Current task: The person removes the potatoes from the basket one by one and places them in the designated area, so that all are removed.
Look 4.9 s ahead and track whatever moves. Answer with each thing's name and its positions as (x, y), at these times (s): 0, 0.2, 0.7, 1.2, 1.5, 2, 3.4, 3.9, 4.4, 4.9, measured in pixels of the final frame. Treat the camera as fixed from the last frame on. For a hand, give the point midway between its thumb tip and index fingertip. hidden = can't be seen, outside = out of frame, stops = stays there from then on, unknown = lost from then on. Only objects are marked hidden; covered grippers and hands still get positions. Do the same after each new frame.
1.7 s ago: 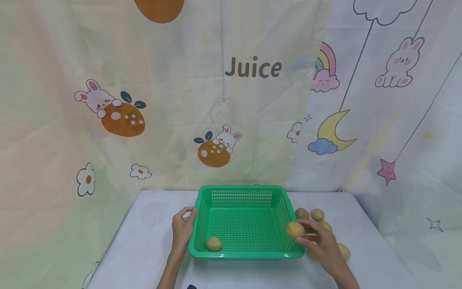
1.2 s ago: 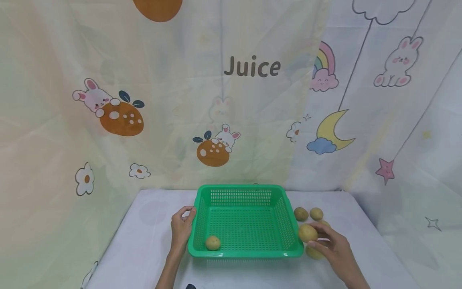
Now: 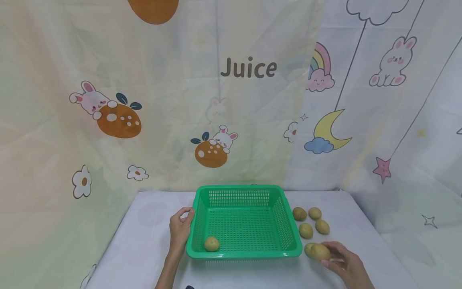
yellow potato: (320, 253) (320, 256) (321, 265) (323, 273) stops
right hand: (322, 253) (323, 257) (324, 265) (326, 274) (324, 274) (325, 275) (324, 274) (325, 274) (334, 268) (338, 259)

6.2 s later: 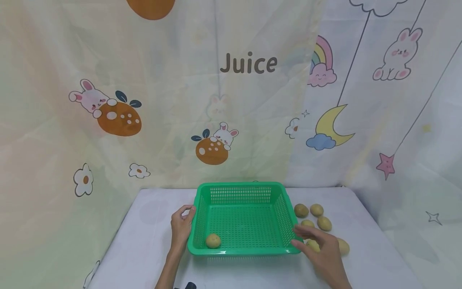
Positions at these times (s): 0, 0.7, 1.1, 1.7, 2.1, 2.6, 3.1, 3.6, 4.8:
right hand: (296, 235) (263, 224) (249, 224) (237, 227) (233, 228) (228, 231) (224, 231) (218, 238) (213, 244)

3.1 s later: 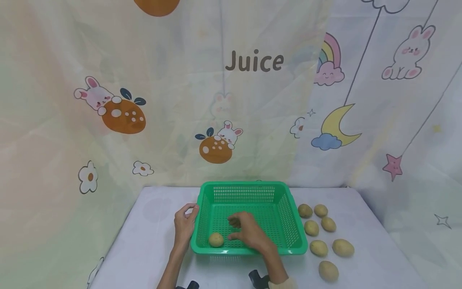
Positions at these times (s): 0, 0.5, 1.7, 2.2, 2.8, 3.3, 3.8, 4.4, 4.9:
yellow potato: (216, 240) (216, 240) (216, 240) (219, 236) (220, 228) (235, 221) (249, 224) (266, 231) (276, 234)
right hand: (228, 230) (221, 237) (216, 243) (217, 237) (219, 229) (234, 223) (249, 225) (267, 232) (278, 233)

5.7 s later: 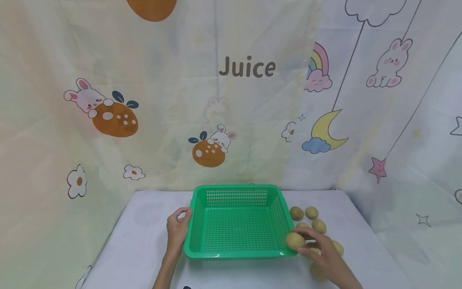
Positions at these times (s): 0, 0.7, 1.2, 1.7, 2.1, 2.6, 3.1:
yellow potato: (295, 242) (317, 252) (332, 263) (339, 269) stops
right hand: (298, 240) (317, 250) (334, 262) (341, 269) stops

